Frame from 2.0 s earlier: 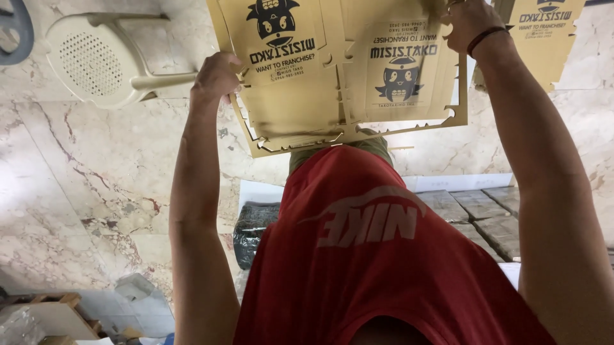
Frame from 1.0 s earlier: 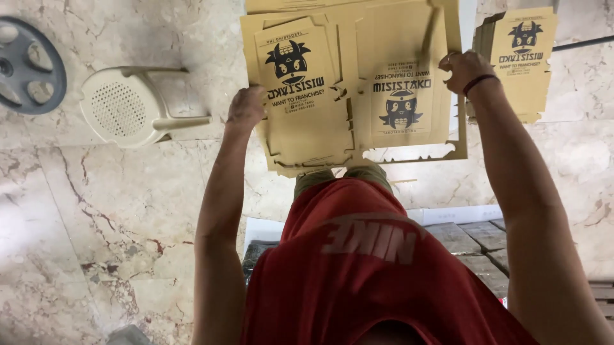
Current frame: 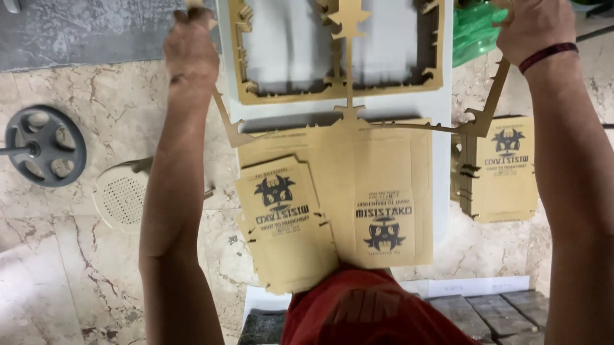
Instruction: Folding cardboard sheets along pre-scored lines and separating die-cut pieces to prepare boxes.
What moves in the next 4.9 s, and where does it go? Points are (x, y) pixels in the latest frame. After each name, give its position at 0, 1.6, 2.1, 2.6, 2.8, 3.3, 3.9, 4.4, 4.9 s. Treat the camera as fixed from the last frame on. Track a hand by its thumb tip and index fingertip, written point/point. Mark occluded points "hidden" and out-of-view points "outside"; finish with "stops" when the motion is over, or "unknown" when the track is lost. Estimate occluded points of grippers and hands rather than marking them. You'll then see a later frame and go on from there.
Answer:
cardboard offcut frame: (349, 29) (340, 19) (342, 20) (336, 43) (337, 45) (339, 48) (338, 55) (338, 59) (341, 43)
left hand: (202, 44)/(206, 25) (232, 10)/outside (250, 23)/outside (271, 104)/(279, 106) (270, 100)/(273, 109) (264, 101)/(273, 108) (267, 101)/(277, 103) (266, 102)/(276, 105) (264, 159)/(263, 154)

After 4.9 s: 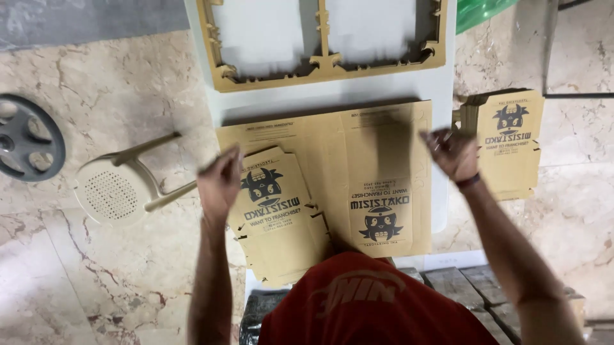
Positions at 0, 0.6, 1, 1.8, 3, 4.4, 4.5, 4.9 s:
bunch of printed die-cut box blanks: (274, 216) (278, 206) (275, 224) (499, 197) (494, 140) (519, 149) (519, 143) (514, 137)
left hand: (242, 156)/(241, 150) (260, 240)/(237, 223) (242, 261)/(227, 246) (466, 238)/(470, 209) (486, 109)/(482, 86) (508, 184)/(485, 162) (502, 144)/(476, 131) (504, 121)/(501, 106)
right hand: (422, 129)/(430, 140) (315, 246)/(324, 231) (311, 245)/(319, 227) (553, 226)/(561, 217) (528, 183)/(531, 176) (518, 165)/(535, 162) (534, 139)/(551, 135) (526, 111)/(538, 101)

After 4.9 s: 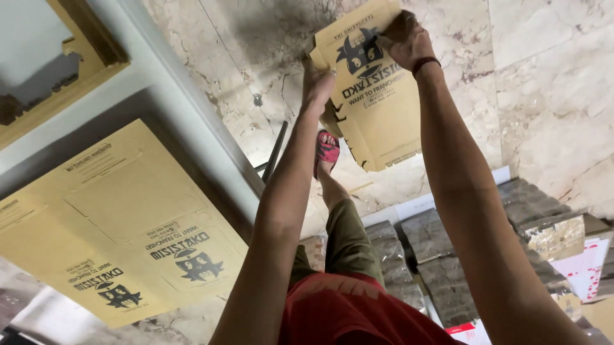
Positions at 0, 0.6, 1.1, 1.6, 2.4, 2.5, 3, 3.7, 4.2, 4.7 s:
bunch of printed die-cut box blanks: (372, 86) (378, 97) (334, 179) stops
batch of large printed cardboard sheets: (110, 228) (110, 228) (110, 228) (124, 252) (111, 275) (114, 273) (121, 263) (121, 263) (119, 254) (118, 254)
left hand: (331, 77)/(324, 54) (342, 50)/(334, 48) (185, 298)/(168, 292) (95, 340)/(86, 319) outside/(87, 339) outside/(87, 339) outside/(93, 330) (108, 344)/(98, 323) (111, 335)/(102, 315) (110, 333)/(105, 313)
right hand: (378, 42)/(395, 16) (394, 154)/(389, 155) (294, 273)/(304, 262) (261, 252)/(269, 247) (246, 279)/(254, 273) (246, 279)/(255, 273) (252, 266)/(262, 262) (250, 271)/(260, 270) (255, 266)/(263, 263) (254, 268)/(262, 265)

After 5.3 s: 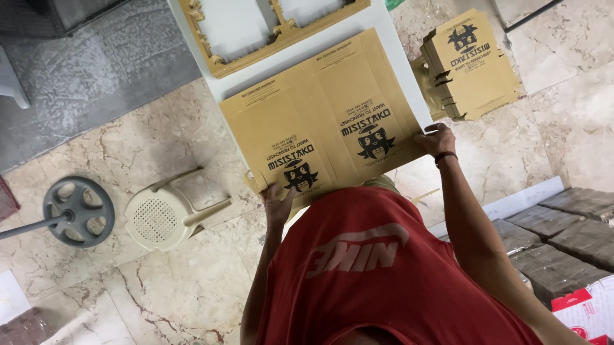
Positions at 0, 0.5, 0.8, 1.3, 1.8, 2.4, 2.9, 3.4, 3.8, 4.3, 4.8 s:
batch of large printed cardboard sheets: (322, 119) (324, 121) (320, 122) (316, 142) (321, 136) (324, 132) (322, 134) (325, 134) (332, 134) stops
left hand: (298, 188)/(282, 184) (277, 198)/(265, 193) (273, 198)/(270, 194) (292, 192)/(271, 179) (386, 165)/(405, 133) (383, 159)/(402, 132) (403, 173)/(400, 137) (383, 136)/(396, 99) (401, 110)/(382, 75) (380, 118)/(370, 79) (386, 124)/(376, 84)
right hand: (414, 137)/(425, 132) (410, 136)/(410, 134) (403, 140)/(405, 144) (420, 173)/(412, 173) (408, 174)/(406, 185) (409, 174)/(410, 189) (433, 162)/(427, 167) (400, 142)/(419, 151) (414, 117)/(409, 134) (405, 117)/(406, 133) (417, 113)/(411, 130)

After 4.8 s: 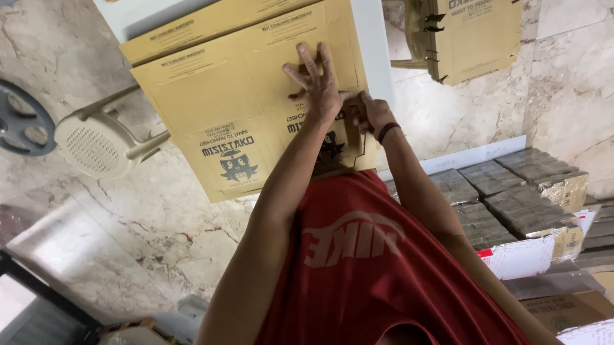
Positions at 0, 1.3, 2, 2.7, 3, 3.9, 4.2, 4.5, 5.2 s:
batch of large printed cardboard sheets: (257, 103) (254, 104) (255, 106) (261, 122) (264, 146) (264, 136) (255, 141) (256, 144) (258, 110)
left hand: (333, 89)/(319, 44) (315, 89)/(346, 55) (309, 90)/(347, 65) (171, 75)/(165, 61) (191, 117)/(172, 92) (270, 176)/(259, 138) (235, 165)/(238, 141) (206, 203)/(212, 199) (221, 182)/(223, 200)
right hand: (365, 90)/(353, 113) (340, 70)/(364, 85) (383, 64)/(378, 77) (277, 191)/(277, 190) (264, 192)/(272, 188) (258, 191)/(266, 197) (249, 197)/(250, 194) (215, 205)/(225, 205) (237, 157)/(246, 158)

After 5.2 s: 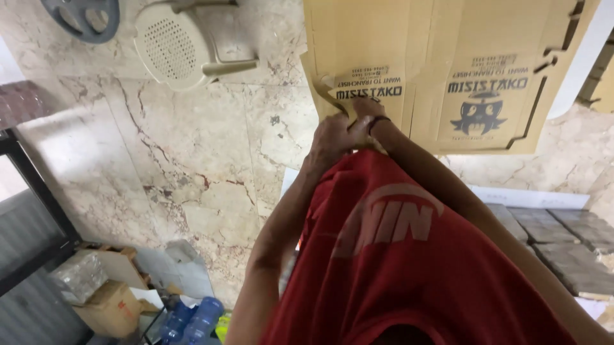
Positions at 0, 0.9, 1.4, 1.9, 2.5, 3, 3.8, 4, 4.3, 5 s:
batch of large printed cardboard sheets: (424, 62) (418, 54) (400, 59) (406, 54) (411, 45) (396, 41) (413, 62) (412, 68) (408, 69) (427, 69)
left hand: (372, 125)/(353, 147) (308, 85)/(324, 102) (330, 78)/(334, 87) (318, 75)/(329, 92) (318, 69)/(328, 85) (294, 62)/(304, 78) (309, 65)/(316, 77) (316, 117)/(317, 119) (320, 139)/(325, 136) (386, 76)/(371, 45)
right hand: (348, 111)/(353, 116) (318, 84)/(338, 102) (284, 66)/(323, 79) (308, 78)/(331, 86) (310, 81)/(331, 87) (308, 68)/(320, 74) (321, 67)/(337, 73) (400, 92)/(410, 84) (412, 128)/(433, 124) (417, 108)/(414, 115)

